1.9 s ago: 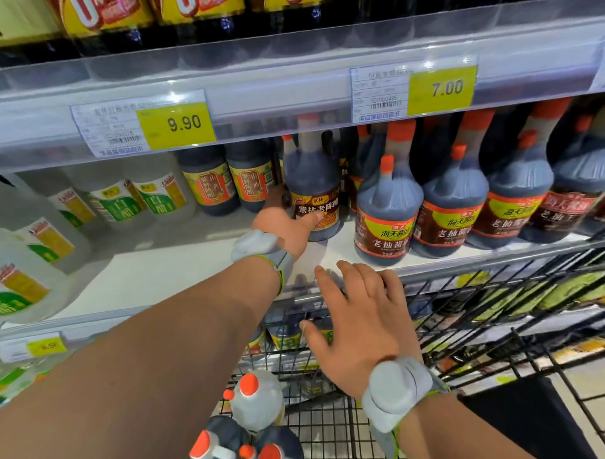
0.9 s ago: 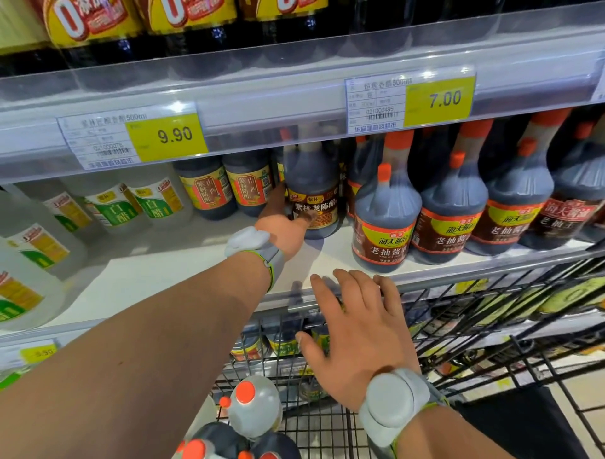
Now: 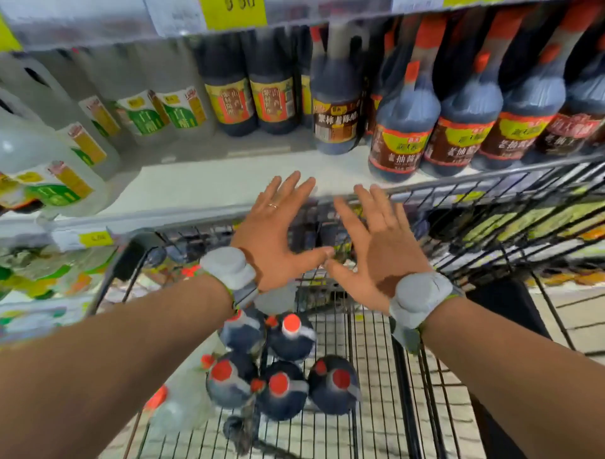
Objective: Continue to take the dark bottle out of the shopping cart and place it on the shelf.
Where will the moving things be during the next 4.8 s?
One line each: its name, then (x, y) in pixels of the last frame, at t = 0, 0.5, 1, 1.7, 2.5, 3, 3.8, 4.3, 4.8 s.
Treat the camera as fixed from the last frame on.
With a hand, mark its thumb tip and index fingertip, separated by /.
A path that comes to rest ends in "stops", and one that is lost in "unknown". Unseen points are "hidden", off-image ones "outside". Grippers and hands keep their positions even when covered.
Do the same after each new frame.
dark vinegar jug with brown label: (334, 384) (334, 384) (331, 389) (336, 366) (353, 301) (325, 220) (328, 124) (339, 128) (338, 131)
left hand: (330, 246)/(310, 174) (327, 355)/(320, 281) (329, 386)/(317, 309) (337, 374)/(318, 298) (360, 319)/(350, 265) (334, 202)/(325, 192) (352, 113)/(319, 103) (367, 130)/(326, 112) (345, 160)/(318, 121)
right hand: (326, 256)/(338, 193) (323, 390)/(330, 305) (334, 387)/(331, 368) (336, 334)/(338, 323) (354, 218)/(357, 199) (365, 172)/(363, 150) (346, 220)/(377, 163) stops

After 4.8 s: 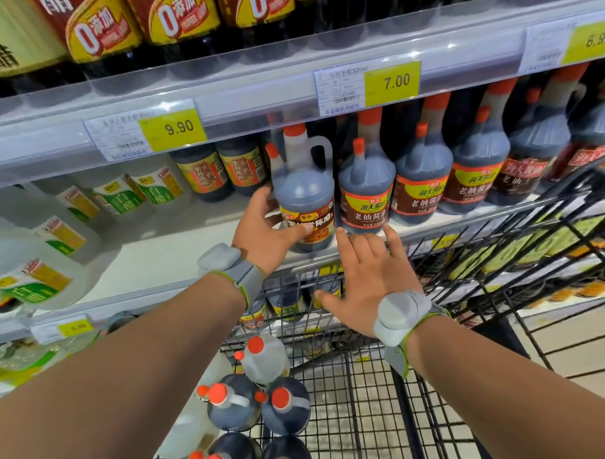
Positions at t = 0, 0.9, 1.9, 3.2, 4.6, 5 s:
dark vinegar jug with brown label: (304, 196) (310, 195) (319, 192) stops
dark vinegar jug with red and yellow label: (285, 405) (285, 405) (285, 405) (287, 407) (247, 308) (235, 272)
left hand: (312, 227)/(282, 191) (320, 218)/(288, 186) (244, 307)/(239, 239) (267, 417)/(277, 349) (230, 328)/(239, 283) (219, 290)/(223, 249)
right hand: (316, 288)/(340, 225) (312, 293)/(338, 225) (257, 323)/(291, 248) (275, 402)/(272, 388) (233, 311)/(238, 275) (227, 276)/(224, 248)

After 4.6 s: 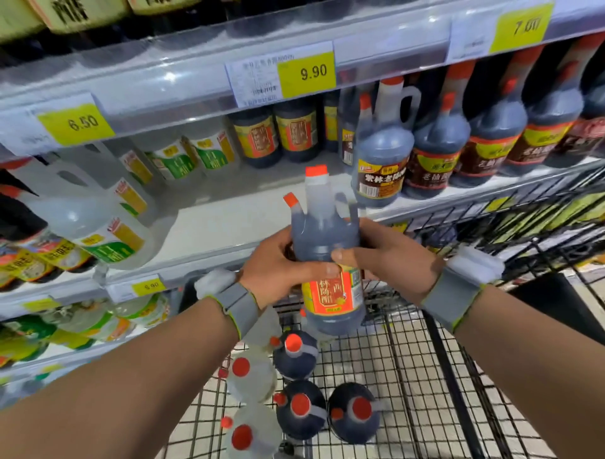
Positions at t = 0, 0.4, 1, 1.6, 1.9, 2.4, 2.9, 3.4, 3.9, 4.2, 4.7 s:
dark vinegar jug with red and yellow label: (327, 263) (315, 228) (313, 163) (312, 167) (314, 162) (314, 163) (313, 148) (312, 140) (315, 138) stops
left hand: (336, 274)/(328, 237) (322, 240)/(313, 205) (329, 181)/(306, 151) (327, 185)/(304, 157) (334, 178)/(307, 152) (325, 192)/(291, 158) (320, 172)/(290, 139) (315, 161)/(300, 148) (325, 158)/(309, 142) (322, 160)/(298, 135) (322, 266)/(305, 207)
right hand: (336, 259)/(326, 229) (325, 228)/(315, 203) (331, 231)/(346, 178) (333, 231)/(338, 179) (332, 237)/(335, 187) (331, 246)/(344, 232) (330, 243)/(343, 230) (327, 247)/(343, 229) (326, 248)/(342, 225) (324, 246)/(342, 222) (329, 266)/(335, 223)

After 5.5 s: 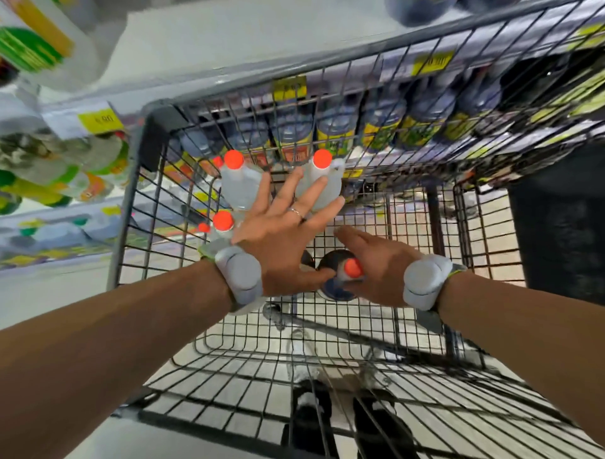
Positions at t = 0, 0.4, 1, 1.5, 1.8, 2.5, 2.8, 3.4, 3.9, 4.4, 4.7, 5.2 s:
dark vinegar jug with red and yellow label: (340, 274) (346, 264) (351, 164) (330, 25) outside outside outside outside stops
left hand: (335, 271)/(339, 195) (341, 262)/(341, 186) (363, 190)/(353, 107) (341, 53)/outside outside outside outside (329, 38)/outside (332, 35)/outside (338, 46)/outside (316, 97)/outside (295, 187)/(298, 110)
right hand: (336, 274)/(334, 227) (338, 253)/(342, 244) (350, 75)/(350, 88) outside outside (350, 53)/outside (348, 65)/outside (344, 69)/outside (346, 71)/outside (346, 63)/outside (332, 111)/(373, 36) (313, 176)/(338, 107)

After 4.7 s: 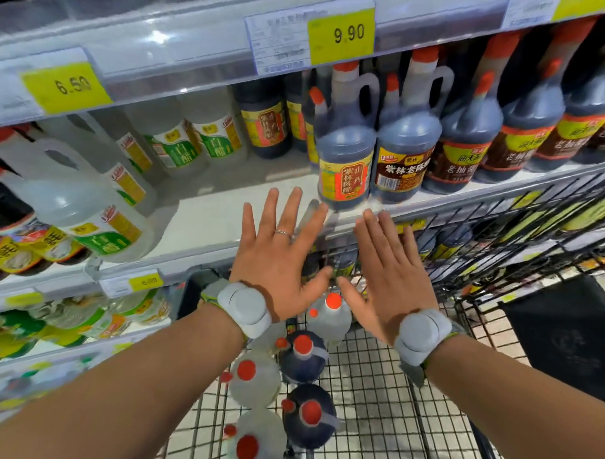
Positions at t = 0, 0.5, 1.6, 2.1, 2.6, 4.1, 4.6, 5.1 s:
dark vinegar jug with red and yellow label: (302, 356) (302, 356) (300, 340) (278, 279) (279, 242) (265, 165) (264, 162) (272, 155)
left hand: (326, 268)/(318, 203) (312, 339)/(311, 273) (296, 322)/(284, 311) (288, 240)/(275, 182) (282, 298)/(255, 214) (276, 209)/(253, 174) (285, 244)/(264, 176) (299, 234)/(292, 175)
right hand: (340, 277)/(363, 223) (328, 328)/(342, 267) (294, 378)/(309, 299) (265, 314)/(286, 252) (271, 270)/(289, 228) (288, 201)/(297, 150) (304, 254)/(311, 210) (301, 260)/(308, 219)

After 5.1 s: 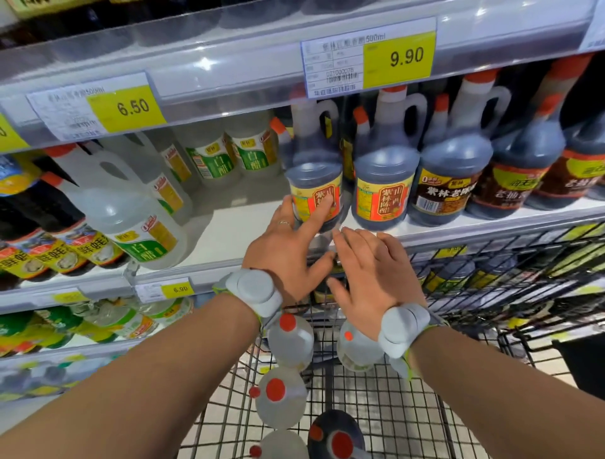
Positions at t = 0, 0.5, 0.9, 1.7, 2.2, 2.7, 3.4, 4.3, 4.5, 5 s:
dark vinegar jug with red and yellow label: (314, 172) (312, 157) (309, 148) (316, 148) (318, 158) (318, 158) (318, 158) (318, 158) (318, 158) hidden
dark vinegar jug with red and yellow label: (336, 437) (336, 437) (336, 437) (336, 437) (336, 437) (340, 444) (344, 415) (318, 274) (314, 236) (308, 184)
left hand: (333, 251)/(330, 191) (318, 233)/(319, 176) (308, 223)/(307, 172) (312, 223)/(316, 176) (327, 356)/(334, 303) outside/(348, 394) (347, 440)/(332, 336) (322, 323)/(307, 264) (320, 282)/(302, 229) (311, 222)/(292, 182)
right hand: (333, 279)/(342, 236) (329, 264)/(342, 236) (329, 265)/(344, 241) (327, 265)/(341, 237) (335, 364)/(337, 314) (332, 453)/(327, 425) (320, 387)/(335, 380) (333, 218)/(323, 186) (331, 216)/(327, 182) (338, 220)/(344, 169)

